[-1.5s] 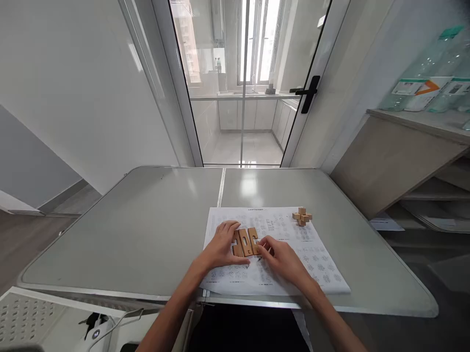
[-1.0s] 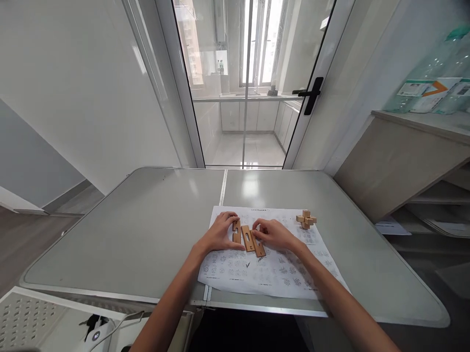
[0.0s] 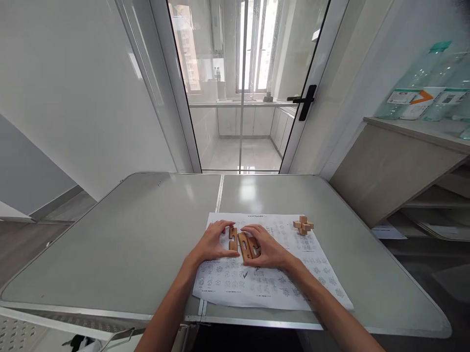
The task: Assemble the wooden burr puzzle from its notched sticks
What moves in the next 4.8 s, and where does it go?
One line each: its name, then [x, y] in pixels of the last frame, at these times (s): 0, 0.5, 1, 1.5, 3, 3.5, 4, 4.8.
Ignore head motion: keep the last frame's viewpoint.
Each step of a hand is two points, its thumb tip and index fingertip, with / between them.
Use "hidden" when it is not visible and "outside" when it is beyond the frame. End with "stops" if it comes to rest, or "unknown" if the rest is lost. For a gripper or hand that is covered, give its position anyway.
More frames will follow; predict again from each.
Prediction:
wooden stick with side notch: [234, 240] [230, 233] [231, 229] [239, 224] [240, 233] [242, 234] [243, 235] [246, 237]
slotted wooden stick: [245, 245] [247, 238] [250, 230] [253, 227] [247, 233] [246, 234] [245, 236] [242, 239]
left hand: [239, 257]/[237, 225] [230, 243]/[233, 222] [234, 233]/[225, 234] [234, 224]/[234, 234] [235, 224]/[229, 236] [235, 225]/[230, 236] [236, 225]/[231, 235] [240, 228]/[237, 239]
right hand: [245, 265]/[240, 231] [245, 251]/[247, 226] [247, 241]/[251, 221] [251, 234]/[255, 219] [245, 247]/[250, 222] [244, 250]/[249, 223] [243, 250]/[249, 224] [239, 255]/[244, 226]

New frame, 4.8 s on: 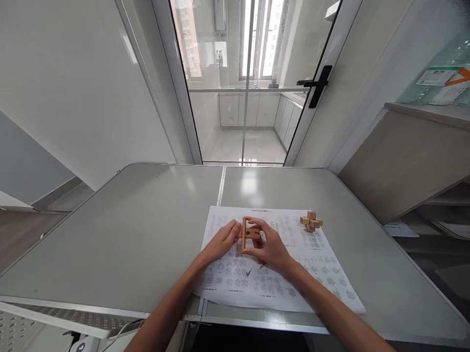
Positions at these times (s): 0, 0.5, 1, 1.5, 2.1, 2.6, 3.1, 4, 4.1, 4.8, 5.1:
wooden stick with side notch: [249, 234] [250, 234] [250, 234] [243, 223] [240, 223] [239, 224] [239, 226] [247, 245] [246, 247] [241, 254] [240, 256]
slotted wooden stick: [244, 235] [244, 235] [243, 235] [236, 225] [233, 224] [232, 224] [232, 225] [242, 237] [242, 238] [239, 243] [237, 247]
slotted wooden stick: [258, 247] [258, 247] [258, 247] [258, 247] [257, 250] [252, 246] [248, 243] [259, 224] [258, 226] [252, 242] [250, 242]
left hand: [242, 224]/[239, 235] [242, 224]/[241, 237] [241, 224]/[242, 237] [234, 215]/[234, 228] [230, 212]/[229, 225] [228, 212]/[229, 225] [227, 212]/[230, 226] [241, 223]/[240, 236] [241, 224]/[241, 237] [244, 226]/[242, 241] [244, 227]/[243, 242]
right hand: [241, 253]/[247, 222] [242, 253]/[247, 222] [242, 254]/[246, 224] [254, 227]/[254, 222] [249, 244]/[252, 237] [248, 249]/[246, 235] [248, 246]/[246, 242] [261, 221]/[254, 226] [259, 223]/[253, 228] [251, 242]/[244, 239] [251, 238]/[245, 236]

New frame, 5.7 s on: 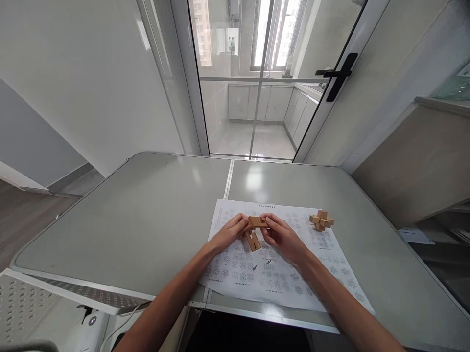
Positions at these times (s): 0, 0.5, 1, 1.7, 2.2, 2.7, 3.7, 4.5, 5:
wooden stick with side notch: [252, 240] [251, 240] [250, 241] [250, 241] [250, 244] [250, 245] [250, 245] [267, 213] [298, 207]
slotted wooden stick: [248, 232] [247, 232] [247, 233] [247, 235] [250, 239] [250, 239] [249, 236] [267, 213] [298, 206]
slotted wooden stick: [259, 222] [259, 224] [258, 225] [255, 227] [250, 231] [249, 231] [247, 233] [267, 212] [298, 205]
left hand: [249, 217]/[247, 227] [250, 218]/[247, 228] [251, 218]/[248, 227] [251, 220]/[248, 227] [249, 219]/[250, 229] [250, 221]/[250, 230] [249, 219]/[252, 229] [235, 205]/[236, 207] [236, 205]/[235, 209]
right hand: [266, 218]/[261, 220] [266, 220]/[261, 222] [266, 221]/[260, 222] [263, 223]/[259, 225] [257, 229]/[255, 228] [257, 230]/[255, 232] [256, 233]/[257, 233] [273, 215]/[276, 215] [297, 206]/[297, 207]

